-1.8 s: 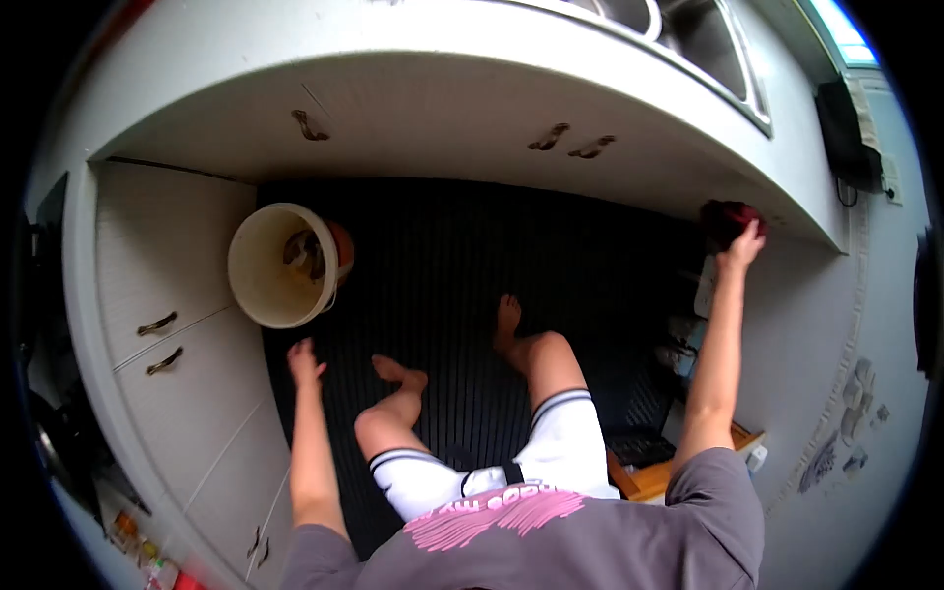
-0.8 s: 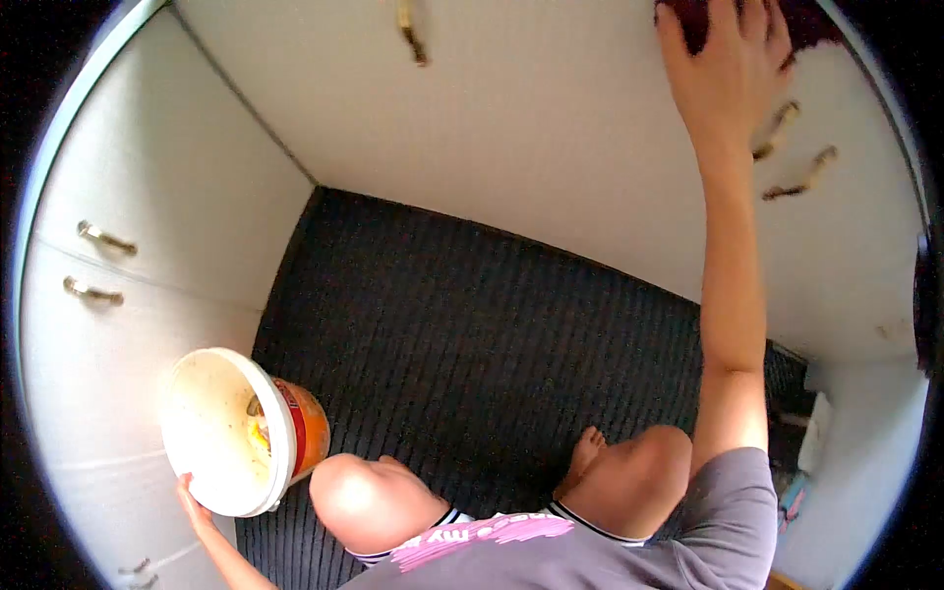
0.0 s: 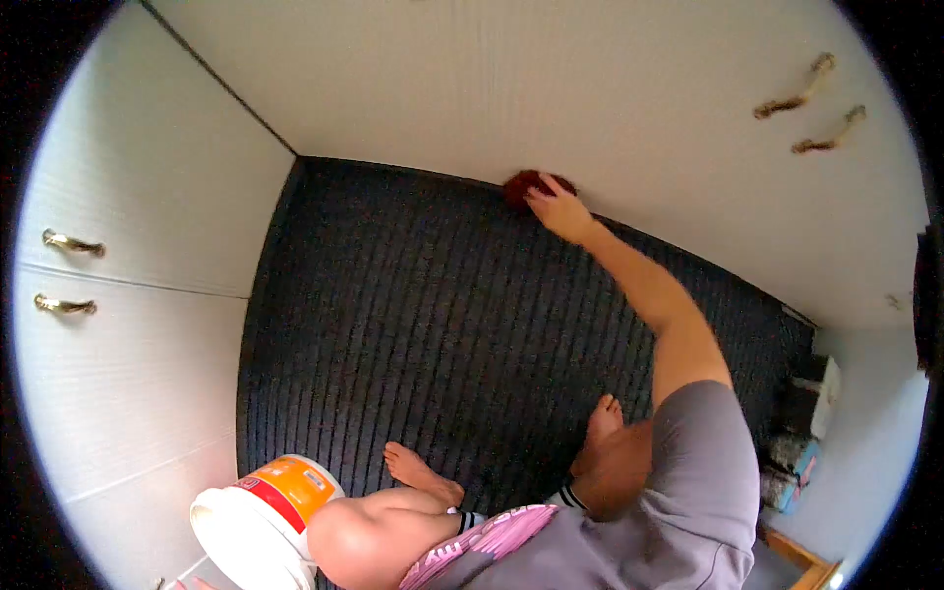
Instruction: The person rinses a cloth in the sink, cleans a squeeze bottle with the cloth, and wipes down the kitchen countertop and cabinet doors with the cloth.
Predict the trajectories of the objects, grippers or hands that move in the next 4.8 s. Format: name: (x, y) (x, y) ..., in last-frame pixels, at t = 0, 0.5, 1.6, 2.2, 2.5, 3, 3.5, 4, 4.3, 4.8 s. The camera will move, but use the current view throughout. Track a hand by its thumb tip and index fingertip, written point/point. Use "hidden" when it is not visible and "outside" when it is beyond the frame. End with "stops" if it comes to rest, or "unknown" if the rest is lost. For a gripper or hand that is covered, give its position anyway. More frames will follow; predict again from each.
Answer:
dark red cloth: (534, 189) hidden (623, 222) (673, 241) (658, 241) (677, 249) (655, 239) (633, 229) (745, 260) (732, 207)

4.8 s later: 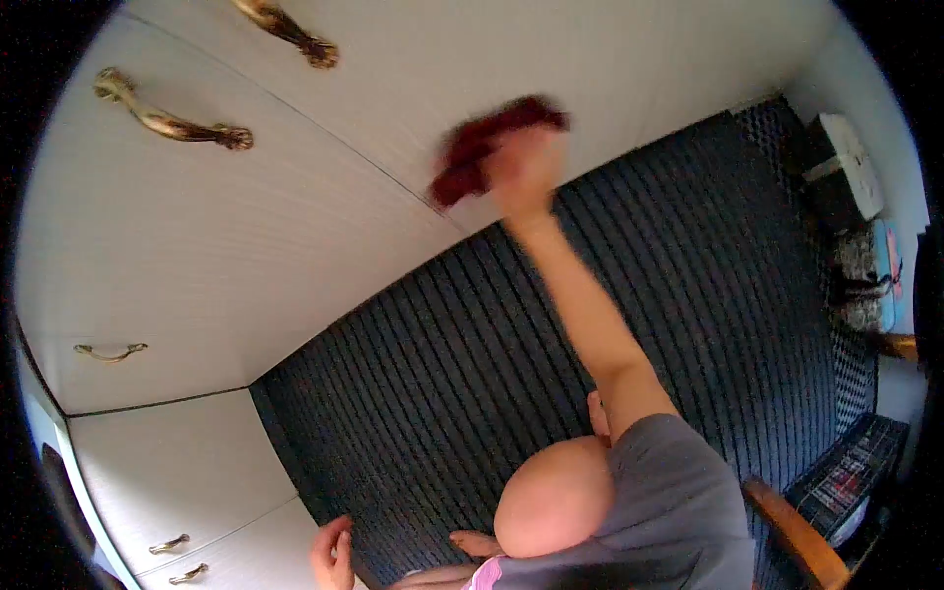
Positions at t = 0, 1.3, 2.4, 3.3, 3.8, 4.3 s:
dark red cloth: (491, 143) outside hidden (234, 372) (143, 376) (106, 412)
left hand: (342, 535)/(341, 523) (345, 565)/(343, 548) outside outside outside/(282, 582) outside/(298, 586)
right hand: (499, 153)/(502, 145) outside unknown

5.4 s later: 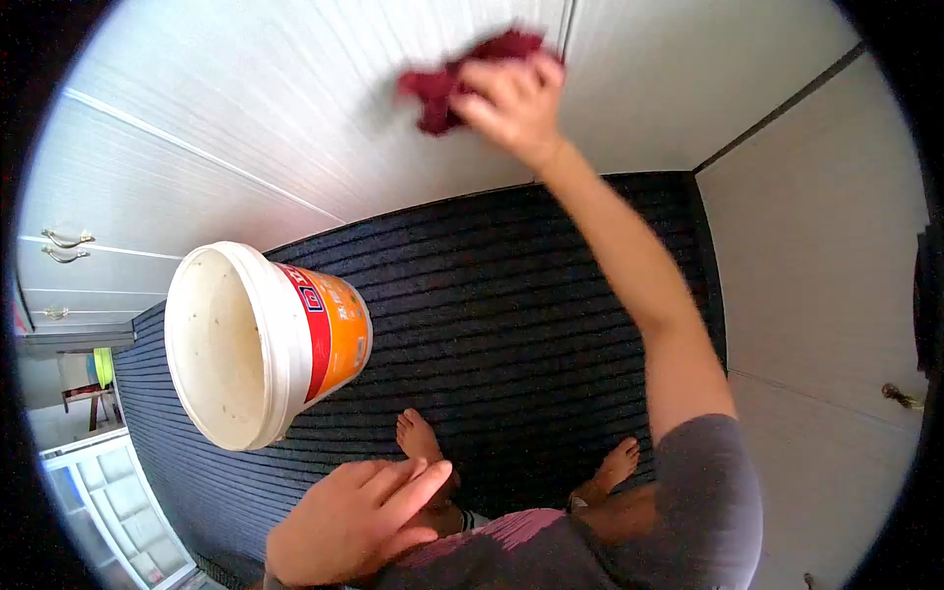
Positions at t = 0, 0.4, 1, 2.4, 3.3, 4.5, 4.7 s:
dark red cloth: (468, 78) (467, 98) (536, 146) outside hidden hidden hidden
white plastic bucket with orange label: (265, 344) (265, 344) (265, 344) (267, 344) (205, 423) stops
left hand: (432, 536)/(444, 467) (413, 555)/(424, 487) (412, 571)/(411, 502) (193, 413)/(195, 391) unknown
right hand: (473, 111)/(458, 106) (471, 129)/(462, 124) (544, 157)/(528, 147) unknown

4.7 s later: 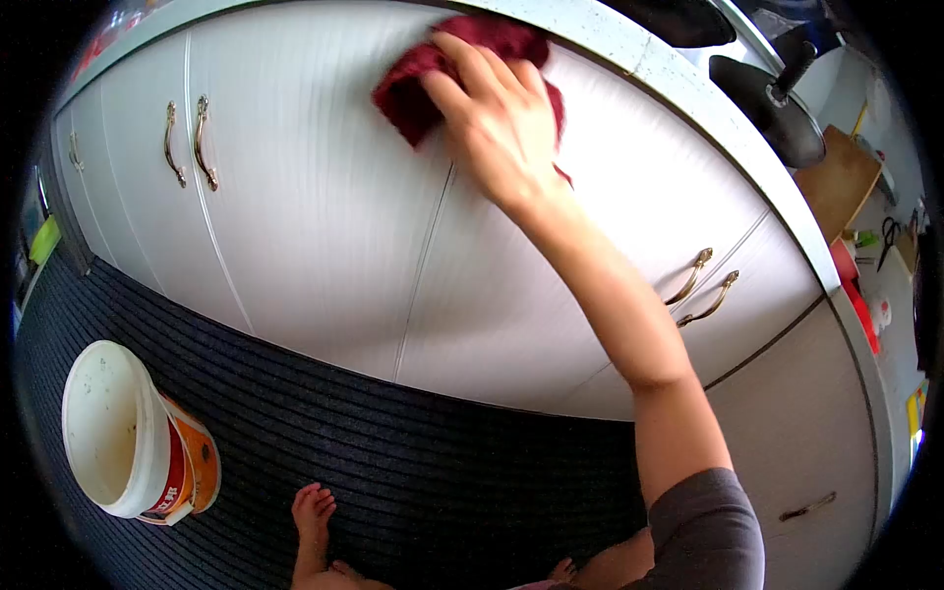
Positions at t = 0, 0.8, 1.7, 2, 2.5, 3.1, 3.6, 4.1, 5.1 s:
dark red cloth: (460, 71) (374, 347) (353, 348) (312, 133) (253, 306) (279, 152) (175, 128) (302, 347) (336, 360)
left hand: (312, 490)/(315, 485) (213, 589)/(275, 585) (169, 547)/(232, 585) (154, 537)/(194, 555) (142, 537)/(156, 537) (131, 518)/(125, 469) (122, 478)/(124, 457) (209, 470)/(248, 501) (353, 521)/(370, 509)
right hand: (448, 100)/(443, 82) (392, 371)/(386, 363) (369, 373)/(365, 364) (331, 144)/(313, 137) (267, 327)/(264, 315) (292, 158)/(276, 148) (191, 158)/(182, 145) (312, 374)/(305, 360) (345, 386)/(341, 375)

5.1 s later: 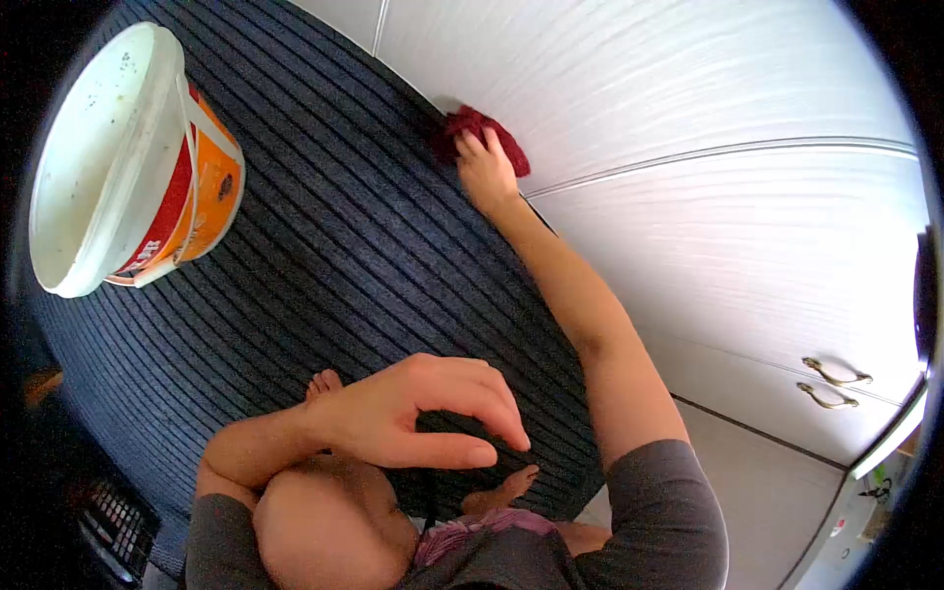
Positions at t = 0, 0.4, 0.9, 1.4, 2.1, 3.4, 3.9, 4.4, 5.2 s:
dark red cloth: (476, 136) (738, 205) (575, 159) (755, 242) (535, 207) (625, 474) (785, 524) (840, 459) (652, 430)
left hand: (492, 465)/(521, 447) (527, 455)/(548, 442) (541, 433)/(553, 413) (524, 448)/(540, 428) (538, 421)/(527, 407) (577, 423)/(577, 404) (555, 399)/(572, 392) (563, 390)/(575, 381) (527, 367)/(539, 357)
right hand: (469, 172)/(469, 156) (729, 252)/(732, 245) (565, 202)/(566, 187) (742, 281)/(744, 266) (524, 239)/(522, 231) (615, 482)/(617, 477) (764, 535)/(770, 531) (831, 462)/(839, 457) (636, 438)/(637, 436)

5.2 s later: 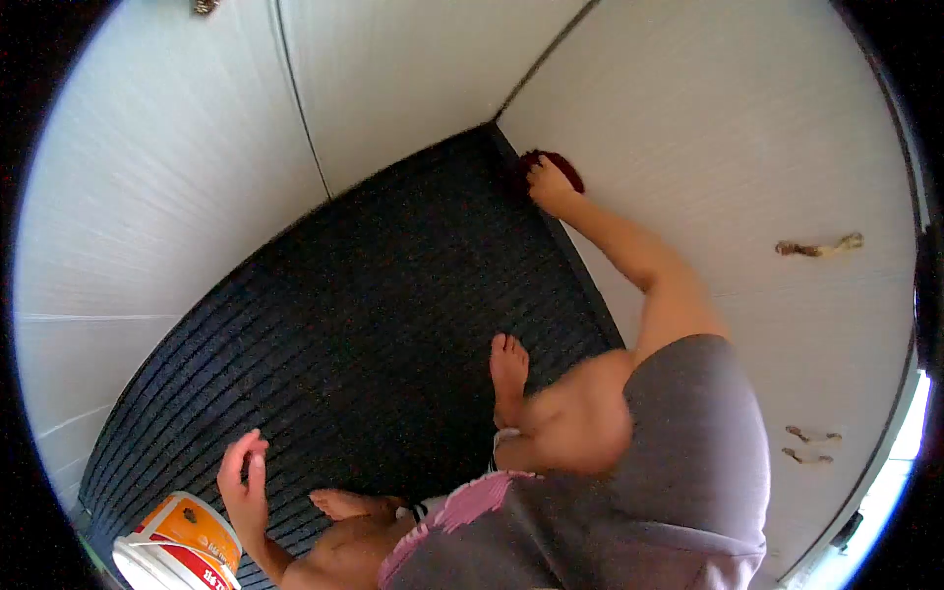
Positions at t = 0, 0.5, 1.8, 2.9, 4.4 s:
dark red cloth: (546, 170) (687, 426) (879, 259) (885, 151) (901, 418)
left hand: (256, 457)/(255, 436) (255, 449)/(256, 429) outside/(392, 541) unknown
right hand: (544, 198)/(545, 192) (662, 446)/(662, 437) (883, 299)/(880, 285) unknown

